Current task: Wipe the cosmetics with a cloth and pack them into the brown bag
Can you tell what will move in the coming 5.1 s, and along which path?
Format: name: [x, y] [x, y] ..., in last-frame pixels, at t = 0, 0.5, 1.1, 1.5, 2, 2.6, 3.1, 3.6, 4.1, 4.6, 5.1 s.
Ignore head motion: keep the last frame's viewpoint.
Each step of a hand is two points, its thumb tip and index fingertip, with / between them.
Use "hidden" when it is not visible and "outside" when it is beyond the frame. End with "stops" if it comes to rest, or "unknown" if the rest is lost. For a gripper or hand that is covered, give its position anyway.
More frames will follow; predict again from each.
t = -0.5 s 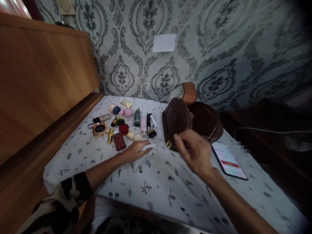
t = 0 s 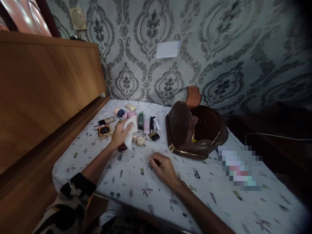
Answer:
white cloth: [130, 131] [107, 130] [106, 131] [135, 149] [107, 126] [117, 119] [118, 119] [129, 111] [124, 110] [166, 162] [156, 155]
square gold compact with black center: [104, 131] [114, 134] [129, 139] [143, 143] [158, 149] [160, 148] [160, 147] [161, 147] stops
beige foundation bottle with black cap: [106, 121] [106, 121] [106, 121] [106, 121] [111, 119] [116, 122] stops
left hand: [131, 123]/[131, 124] [111, 134]/[111, 127] [111, 134]/[108, 126] [140, 145]/[139, 135] [107, 118]/[109, 116] [122, 109]/[124, 107] [126, 117]/[129, 114] [135, 108]/[133, 106] [125, 103]/[129, 100] [168, 152]/[174, 146] [158, 143]/[159, 139]
right hand: [150, 156]/[155, 166] [151, 156]/[157, 166] [151, 157]/[156, 166] [160, 149]/[150, 149] [159, 149]/[154, 148] [161, 148]/[154, 147] [162, 147]/[155, 148] [163, 146]/[155, 147] [163, 147]/[156, 148] [161, 153]/[156, 151] [163, 154]/[159, 146]

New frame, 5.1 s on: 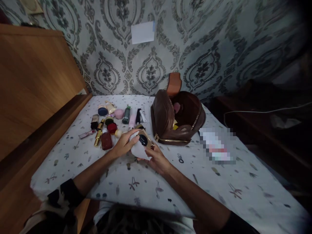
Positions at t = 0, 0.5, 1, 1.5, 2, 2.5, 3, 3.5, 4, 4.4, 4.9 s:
white cloth: [138, 149] [130, 139] [141, 135] [137, 149] [137, 150] [142, 147] [140, 135] [135, 145] [137, 150] [142, 132] [135, 143]
square gold compact with black center: [143, 140] [139, 140] [144, 150] [145, 135] [144, 133] [148, 133] [147, 137] [146, 135] [146, 136] [149, 134] [142, 144]
left hand: [139, 136]/[141, 131] [132, 130]/[134, 133] [145, 155]/[150, 135] [142, 147]/[142, 129] [138, 139]/[138, 126] [140, 135]/[142, 124] [150, 149]/[142, 124] [137, 132]/[137, 127] [140, 141]/[147, 130] [143, 145]/[148, 131] [140, 143]/[139, 126]
right hand: [143, 147]/[140, 139] [147, 137]/[136, 138] [143, 146]/[141, 138] [151, 138]/[145, 136] [148, 140]/[147, 130] [154, 135]/[152, 131] [152, 137]/[148, 136] [145, 142]/[146, 137] [147, 141]/[149, 137] [149, 139]/[149, 138] [145, 145]/[142, 146]

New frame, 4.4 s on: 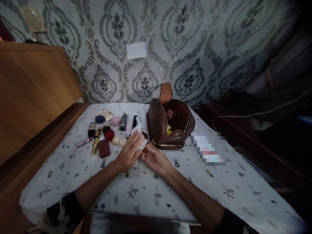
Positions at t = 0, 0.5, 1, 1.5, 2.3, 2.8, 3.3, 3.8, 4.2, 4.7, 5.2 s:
white cloth: [139, 138] [133, 149] [127, 157] [129, 161] [130, 142] [138, 154] [128, 156] [132, 146] [130, 146] [141, 154] [130, 153]
square gold compact with black center: [145, 140] [140, 149] [135, 155] [139, 153] [137, 150] [136, 151] [135, 152] [141, 144] [141, 144] [148, 145] [140, 143]
left hand: [140, 150]/[144, 137] [137, 148]/[136, 132] [128, 135]/[130, 139] [131, 139]/[136, 146] [134, 140]/[133, 145] [146, 160]/[149, 147] [136, 141]/[140, 141] [139, 148]/[139, 132] [135, 142]/[137, 135] [144, 162]/[148, 140] [132, 137]/[136, 136]
right hand: [146, 144]/[146, 143] [142, 150]/[140, 152] [139, 157]/[133, 154] [142, 155]/[134, 152] [146, 150]/[132, 157] [144, 150]/[137, 154] [139, 152]/[136, 150] [141, 148]/[140, 147] [143, 145]/[139, 146] [143, 148]/[139, 147] [146, 142]/[141, 140]

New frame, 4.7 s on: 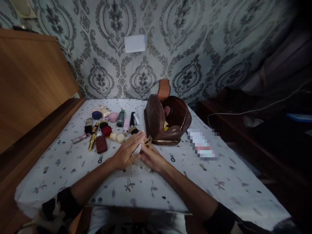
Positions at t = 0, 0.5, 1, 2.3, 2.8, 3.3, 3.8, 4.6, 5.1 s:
white cloth: [138, 149] [128, 148] [130, 158] [132, 157] [132, 156] [132, 155] [132, 156] [132, 157] [132, 150]
square gold compact with black center: [146, 140] [138, 139] [139, 152] [179, 105] [167, 115] [168, 115] [167, 115] [167, 121] [167, 121]
left hand: [141, 157]/[146, 135] [130, 133]/[134, 132] [133, 139]/[135, 133] [134, 135]/[131, 143] [135, 136]/[133, 143] [136, 136]/[133, 144] [137, 137]/[133, 145] [137, 138]/[134, 145] [136, 136]/[135, 141]
right hand: [141, 144]/[136, 142] [143, 138]/[138, 136] [139, 138]/[132, 144] [180, 98]/[185, 108] [172, 112]/[169, 109] [173, 116]/[168, 112] [175, 116]/[166, 112] [174, 114]/[169, 112] [129, 167]/[129, 150]

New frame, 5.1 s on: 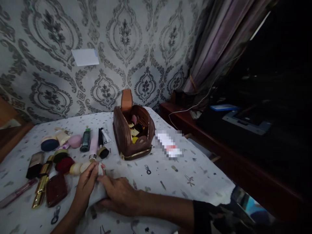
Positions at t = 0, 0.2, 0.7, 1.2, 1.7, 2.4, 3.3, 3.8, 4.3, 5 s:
white cloth: [99, 182] [107, 176] [105, 172] [103, 173] [103, 171] [103, 172] hidden hidden hidden [86, 175]
beige foundation bottle with black cap: [35, 165] [35, 165] [35, 165] [35, 165] [35, 165] [35, 165] [35, 165] [31, 168] [33, 165] [108, 163]
left hand: [99, 164]/[102, 168] [103, 168]/[106, 163] [103, 172]/[104, 165] stops
right hand: [98, 208]/[97, 182] [107, 180]/[104, 172] [107, 177]/[106, 169] [108, 189]/[102, 173] [107, 181]/[102, 173] [105, 174]/[106, 171] [42, 180]/[40, 177] [20, 181]/[27, 168] [32, 163]/[34, 162] [108, 151]/[109, 151]

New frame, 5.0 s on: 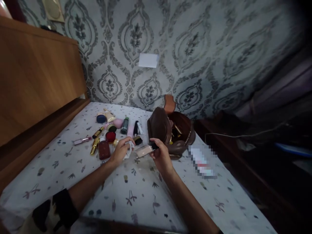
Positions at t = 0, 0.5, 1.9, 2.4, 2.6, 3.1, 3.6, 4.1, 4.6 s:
white cloth: [129, 150] [137, 153] [123, 150] [126, 143] [130, 144] [131, 146] [138, 145] [127, 144] [126, 146]
beige foundation bottle with black cap: [146, 150] [141, 164] [141, 156] [138, 154] [139, 154] [139, 155] [142, 156] [134, 157] [134, 155]
left hand: [132, 145]/[134, 145] [147, 160]/[145, 151] [127, 130]/[128, 138] [135, 137]/[130, 144] [138, 142]/[133, 146] [139, 144]/[134, 148] [137, 145]/[141, 137] [132, 137]/[128, 145] [129, 134]/[127, 142]
right hand: [154, 140]/[151, 140] [144, 148]/[141, 148] [140, 153]/[138, 156] [137, 155]/[135, 154] [136, 156]/[134, 152] [136, 157]/[134, 153] [142, 153]/[141, 152] [136, 161]/[132, 150] [139, 160]/[135, 156]

